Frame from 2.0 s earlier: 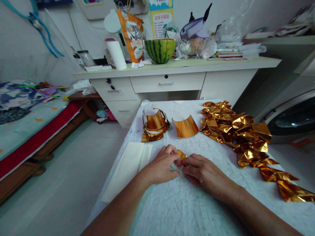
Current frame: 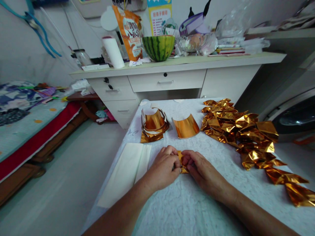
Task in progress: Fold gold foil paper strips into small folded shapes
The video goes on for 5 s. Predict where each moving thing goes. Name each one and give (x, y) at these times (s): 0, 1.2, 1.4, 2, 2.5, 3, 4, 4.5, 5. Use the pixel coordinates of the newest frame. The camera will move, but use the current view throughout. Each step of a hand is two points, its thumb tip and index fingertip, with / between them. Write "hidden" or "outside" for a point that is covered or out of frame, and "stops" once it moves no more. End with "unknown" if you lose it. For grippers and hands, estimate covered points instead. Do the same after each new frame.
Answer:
right hand: (188, 166)/(181, 156) (184, 168)/(178, 157) (185, 166)/(177, 156) (188, 169)/(176, 151) (191, 166)/(183, 166) (188, 166)/(185, 171) (187, 168)/(178, 156) (194, 172)/(179, 154) (191, 161)/(188, 161)

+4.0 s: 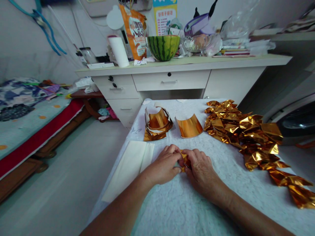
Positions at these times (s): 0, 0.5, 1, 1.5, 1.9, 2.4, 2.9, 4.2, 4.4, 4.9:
gold foil paper piece with white backing: (184, 161) (184, 161) (185, 161) (182, 161) (183, 161) (187, 158) (187, 153) (189, 160) stops
left hand: (178, 169)/(182, 166) (178, 169)/(182, 167) (177, 168)/(182, 166) (176, 151)/(176, 147) (176, 154)/(177, 154) (179, 156)/(180, 149) (179, 155)/(181, 155) (184, 164)/(193, 154) stops
right hand: (190, 167)/(181, 155) (196, 171)/(182, 153) (194, 160)/(191, 161) (189, 163)/(190, 159) (189, 163)/(189, 158) (195, 153)/(196, 157) (204, 151)/(204, 149) (200, 160)/(193, 157) (197, 174)/(191, 168) (198, 172)/(187, 168)

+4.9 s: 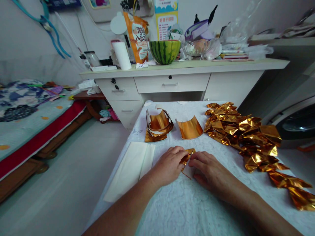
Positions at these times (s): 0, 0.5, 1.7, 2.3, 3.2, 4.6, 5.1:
left hand: (183, 164)/(191, 156) (182, 164)/(191, 158) (178, 167)/(181, 170) (180, 168)/(182, 169) (178, 167)/(182, 169) (179, 169)/(184, 168) (179, 169)/(184, 171)
right hand: (198, 174)/(188, 169) (192, 174)/(191, 179) (190, 168)/(188, 170) (191, 168)/(188, 170) (190, 168)/(188, 168) (193, 168)/(185, 164) (202, 168)/(198, 166)

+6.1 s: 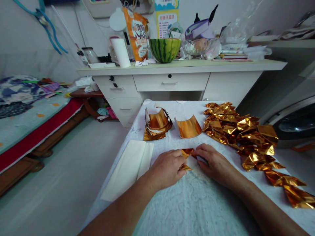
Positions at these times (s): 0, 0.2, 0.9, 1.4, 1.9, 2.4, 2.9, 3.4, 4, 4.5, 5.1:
left hand: (186, 172)/(184, 169) (186, 172)/(186, 169) (187, 171)/(186, 168) (183, 167)/(185, 166) (186, 171)/(184, 166) (181, 164)/(184, 165) (179, 160)/(182, 162) (177, 157)/(181, 154) (181, 159)/(181, 162) stops
right hand: (200, 161)/(191, 157) (199, 161)/(191, 157) (196, 157)/(192, 157) (199, 155)/(198, 159) (200, 158)/(196, 156) (202, 158)/(196, 156) (199, 161)/(192, 162) (198, 162)/(191, 163) (199, 162)/(189, 160) (198, 161)/(188, 158) (196, 162)/(189, 164)

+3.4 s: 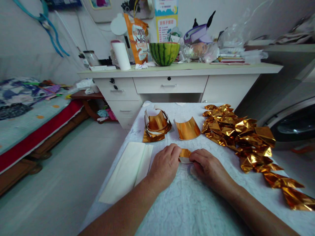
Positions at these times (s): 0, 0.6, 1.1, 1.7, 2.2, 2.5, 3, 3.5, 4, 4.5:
left hand: (176, 159)/(180, 156) (180, 160)/(180, 163) (178, 162)/(181, 164) (178, 161)/(179, 165) (182, 163)/(183, 165) (181, 162)/(182, 166) (182, 163)/(183, 167) (180, 163)/(180, 166) (179, 161)/(178, 162) (179, 161)/(179, 158)
right hand: (197, 163)/(190, 165) (198, 164)/(188, 161) (197, 163)/(187, 160) (194, 163)/(188, 166) (193, 163)/(189, 165) (192, 162)/(192, 166) (191, 162)/(192, 167) (191, 161)/(193, 165) stops

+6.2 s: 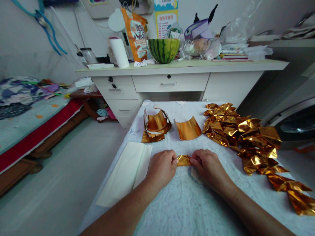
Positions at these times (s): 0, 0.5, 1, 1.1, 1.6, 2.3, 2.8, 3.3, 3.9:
left hand: (175, 160)/(176, 164) (177, 161)/(177, 164) (178, 162)/(178, 163) (178, 161)/(179, 161) (178, 161)/(185, 159) (183, 164)/(187, 166) (181, 161)/(186, 165) (183, 163)/(186, 163) (179, 163)/(184, 152)
right hand: (192, 159)/(192, 162) (193, 159)/(194, 163) (193, 158)/(194, 161) (193, 158)/(194, 161) (193, 157)/(194, 161) (194, 157)/(192, 160) (189, 162)/(190, 163) (188, 162)/(189, 162) (184, 161)/(189, 161)

